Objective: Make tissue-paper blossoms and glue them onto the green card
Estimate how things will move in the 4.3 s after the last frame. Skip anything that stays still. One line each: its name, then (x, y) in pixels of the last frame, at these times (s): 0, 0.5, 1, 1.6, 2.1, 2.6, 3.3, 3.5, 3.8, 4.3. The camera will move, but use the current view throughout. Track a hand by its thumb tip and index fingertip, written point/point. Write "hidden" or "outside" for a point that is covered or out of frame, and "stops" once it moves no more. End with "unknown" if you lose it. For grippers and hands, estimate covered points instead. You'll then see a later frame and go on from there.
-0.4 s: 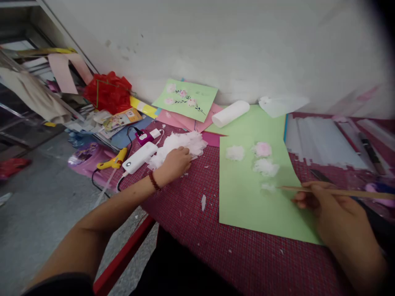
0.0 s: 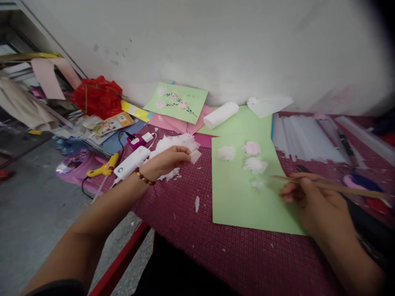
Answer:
thin wooden stick: (327, 187) (292, 199) (311, 188) (310, 184) (314, 187) (317, 190) (288, 187) (286, 187) (297, 185) (294, 185)
small white tissue paper piece: (195, 155) (260, 191) (251, 179) (249, 182) (250, 175) (254, 185) stops
left hand: (190, 162)/(191, 162) (262, 199)/(255, 197) (253, 177)/(251, 177) (246, 181)/(251, 181) (247, 173)/(255, 171) (247, 178)/(259, 176) (247, 178)/(258, 177) (245, 177)/(256, 177) (241, 182)/(250, 184) (244, 181)/(253, 186)
right hand: (295, 178)/(291, 178) (263, 193)/(271, 193) (288, 181)/(280, 178) (296, 180)/(287, 180) (298, 181)/(289, 184) (301, 183)/(289, 186) (272, 185)/(266, 187) (271, 185)/(264, 187) (281, 182)/(273, 186) (282, 181)/(275, 186)

